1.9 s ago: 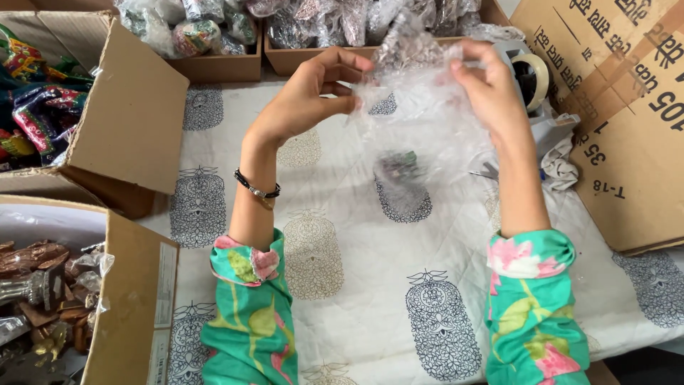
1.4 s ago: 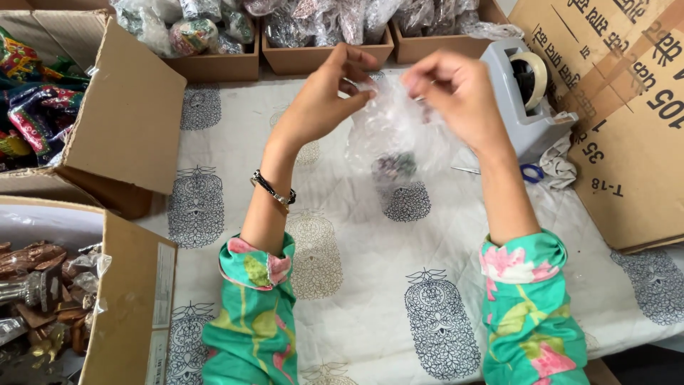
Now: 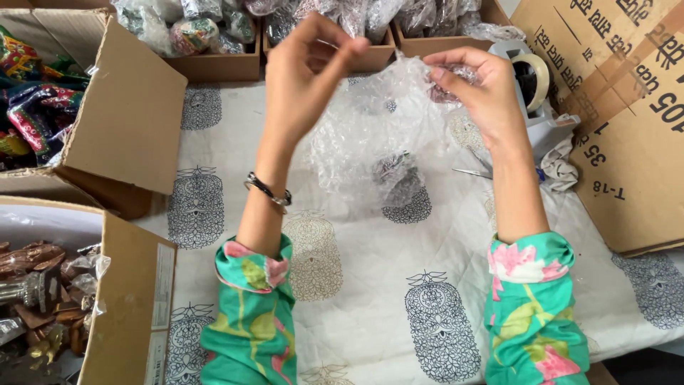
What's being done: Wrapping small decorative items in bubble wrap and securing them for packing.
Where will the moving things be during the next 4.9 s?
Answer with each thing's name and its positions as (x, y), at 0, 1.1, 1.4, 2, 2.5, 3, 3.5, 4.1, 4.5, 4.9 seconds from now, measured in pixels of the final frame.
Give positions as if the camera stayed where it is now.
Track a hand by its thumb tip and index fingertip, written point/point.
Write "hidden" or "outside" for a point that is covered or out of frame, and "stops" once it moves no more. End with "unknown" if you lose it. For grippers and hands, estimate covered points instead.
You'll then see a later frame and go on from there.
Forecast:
clear bubble wrap sheet: (383, 128) (392, 141) (405, 146) (422, 154) (408, 151) (423, 157) (407, 166) (435, 161) (436, 158) (422, 147)
left hand: (362, 46)/(349, 45) (350, 47)/(347, 48) (347, 50)/(343, 51) (342, 19)/(342, 10) (414, 81)/(385, 80) (410, 91)/(401, 82) (401, 109)/(406, 73) (398, 108)/(413, 45) (410, 162)/(417, 61) (432, 92)/(399, 83)
right hand: (433, 73)/(428, 62) (430, 78)/(448, 61) (436, 72)/(458, 56) (441, 54)/(454, 49) (437, 61)/(443, 58) (445, 53)/(454, 44) (434, 58)/(438, 50) (420, 74)/(429, 69) (447, 54)/(449, 56) (431, 62)/(436, 63)

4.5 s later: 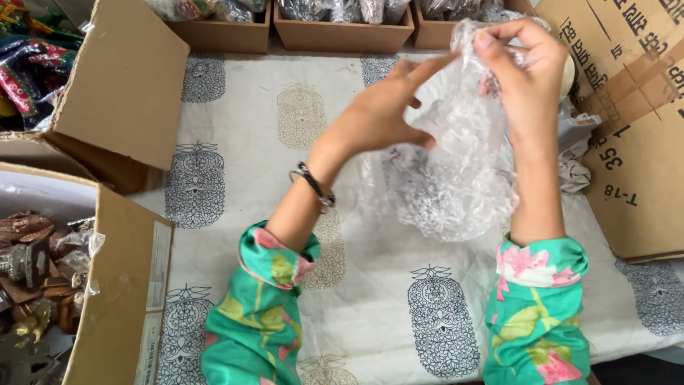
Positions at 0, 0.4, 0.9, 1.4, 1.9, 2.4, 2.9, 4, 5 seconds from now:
clear bubble wrap sheet: (454, 150) (441, 138) (430, 139) (422, 112) (394, 138) (401, 148) (420, 160) (427, 160) (453, 161)
left hand: (426, 152)/(445, 43) (460, 78)/(424, 66) (426, 89)/(433, 80) (385, 25)/(389, 12) (404, 40)/(412, 31) (428, 56)/(430, 41) (457, 82)/(461, 64) (435, 106)/(462, 6) (454, 97)/(486, 36)
right hand: (478, 38)/(479, 40) (460, 45)/(465, 47) (472, 40)/(475, 42) (482, 51)/(484, 49) (448, 57)/(445, 26) (438, 58)/(426, 64) (465, 48)/(455, 61) (480, 30)/(481, 34) outside

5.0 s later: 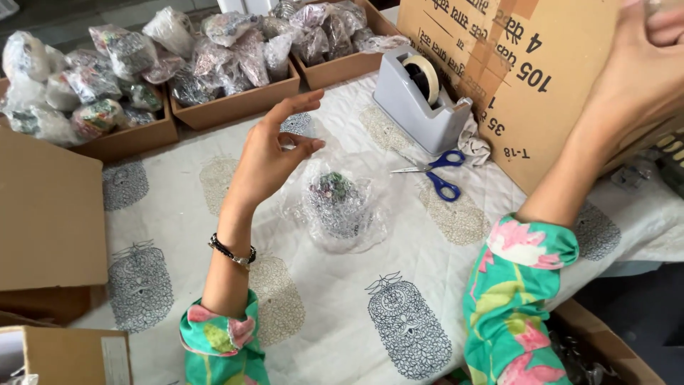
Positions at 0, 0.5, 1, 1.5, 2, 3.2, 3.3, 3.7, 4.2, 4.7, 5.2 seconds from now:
clear bubble wrap sheet: (340, 195) (331, 188) (319, 196) (320, 191) (306, 192) (308, 188) (317, 183) (308, 196) (313, 207) (292, 211) (314, 211)
left hand: (319, 143)/(320, 92) (305, 140)/(307, 86) (273, 127)/(260, 82) (244, 132)/(235, 97) (262, 131)/(238, 102) (255, 116)/(241, 110) (261, 118)/(245, 106) (280, 126)/(266, 120) (275, 121)/(259, 109) (255, 121)/(243, 116) (247, 135)/(236, 118)
right hand: (636, 10)/(645, 37) (308, 122)/(319, 84) (334, 152)/(328, 137) (349, 139)/(338, 123) (330, 138)/(325, 123) (330, 100)/(339, 91) (333, 97)/(342, 88) (319, 113)/(303, 102) (315, 158)/(305, 123) (313, 155)/(314, 123) (324, 147)/(322, 125)

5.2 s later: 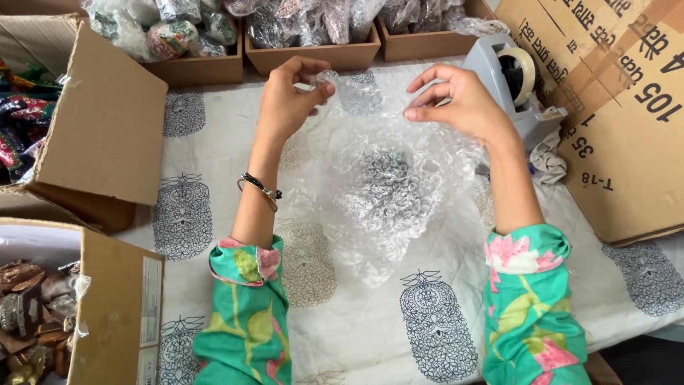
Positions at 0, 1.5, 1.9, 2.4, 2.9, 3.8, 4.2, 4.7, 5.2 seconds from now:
clear bubble wrap sheet: (379, 182) (348, 154) (329, 146) (363, 171) (405, 176) (389, 173) (378, 173) (384, 165) (390, 162)
red and green elephant figurine: (385, 166) (385, 166) (396, 158) (441, 78) (430, 143) (397, 172) (390, 168) stops
left hand: (332, 86)/(324, 65) (345, 152)/(347, 140) (337, 154)/(329, 133) (399, 180)/(399, 156) (392, 193)/(392, 164) (387, 208)/(363, 136) (392, 208)/(390, 195) (392, 200)/(386, 174) (382, 181)/(377, 175)
right hand: (410, 117)/(413, 93) (430, 161)/(426, 140) (405, 171)/(407, 151) (441, 90)/(441, 74) (437, 144)/(434, 148) (406, 165)/(415, 145) (407, 201)/(418, 160) (414, 178)/(414, 168) (410, 184)/(409, 170)

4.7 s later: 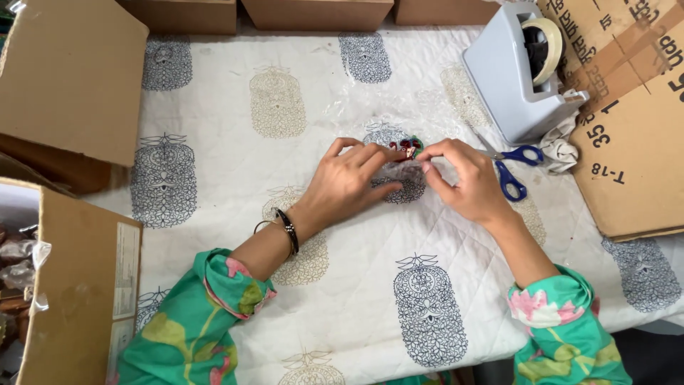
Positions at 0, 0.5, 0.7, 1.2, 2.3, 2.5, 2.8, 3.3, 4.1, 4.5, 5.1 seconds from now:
red and green elephant figurine: (407, 153) (405, 152) (406, 153) (413, 171) (410, 168) (412, 170) (413, 176) (413, 177) (415, 180) (409, 176) (410, 175)
left hand: (400, 191)/(396, 161) (390, 168)/(384, 161) (389, 166)/(385, 157) (349, 166)/(359, 139) (369, 163)/(361, 153) (376, 168)/(369, 158) (383, 173)/(385, 161) (373, 164)/(373, 164) (397, 170)/(383, 164) (395, 174)/(381, 169) (390, 163)/(388, 158)
right hand: (425, 167)/(427, 156) (421, 174)/(421, 157) (426, 162)/(425, 161) (426, 162)/(430, 161) (406, 177)/(411, 155) (398, 180)/(403, 160) (400, 181)/(402, 173) (403, 175)/(408, 173) (407, 170)/(407, 168) (404, 173)/(404, 167) (404, 175)/(404, 168)

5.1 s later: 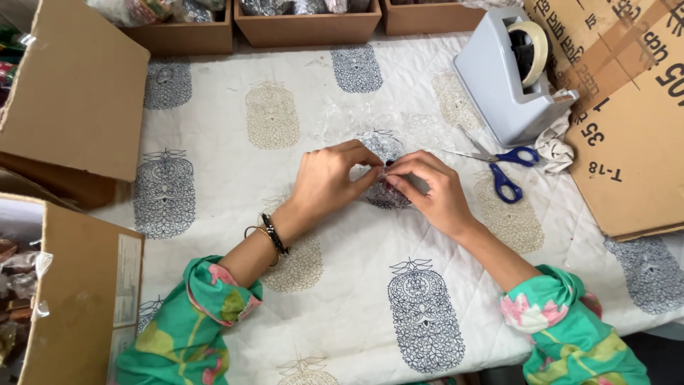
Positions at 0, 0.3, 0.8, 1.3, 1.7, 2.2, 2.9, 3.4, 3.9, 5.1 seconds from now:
clear bubble wrap sheet: (383, 148) (385, 149) (386, 157) (383, 163) (385, 163) (378, 157) (379, 159) (366, 157) (366, 159) (382, 166)
red and green elephant figurine: (395, 181) (397, 181) (392, 181) (392, 185) (392, 181) (393, 185) (389, 173) (384, 174) (381, 177) (389, 182)
left hand: (377, 170)/(375, 165) (380, 176)/(373, 171) (361, 151)/(354, 147) (374, 146)/(357, 138) (381, 166)/(377, 159) (387, 175)/(384, 170) (373, 156)/(368, 155) (241, 97)/(241, 92) (244, 124)/(229, 107) (349, 161)/(346, 158)
right hand: (392, 181)/(391, 174) (391, 180)/(392, 173) (391, 180)/(393, 174) (396, 175)/(397, 170) (387, 186)/(391, 162) (388, 184)/(396, 175) (391, 187)/(392, 187) (386, 183)/(393, 178) (388, 179)/(394, 175) (403, 171)/(407, 171)

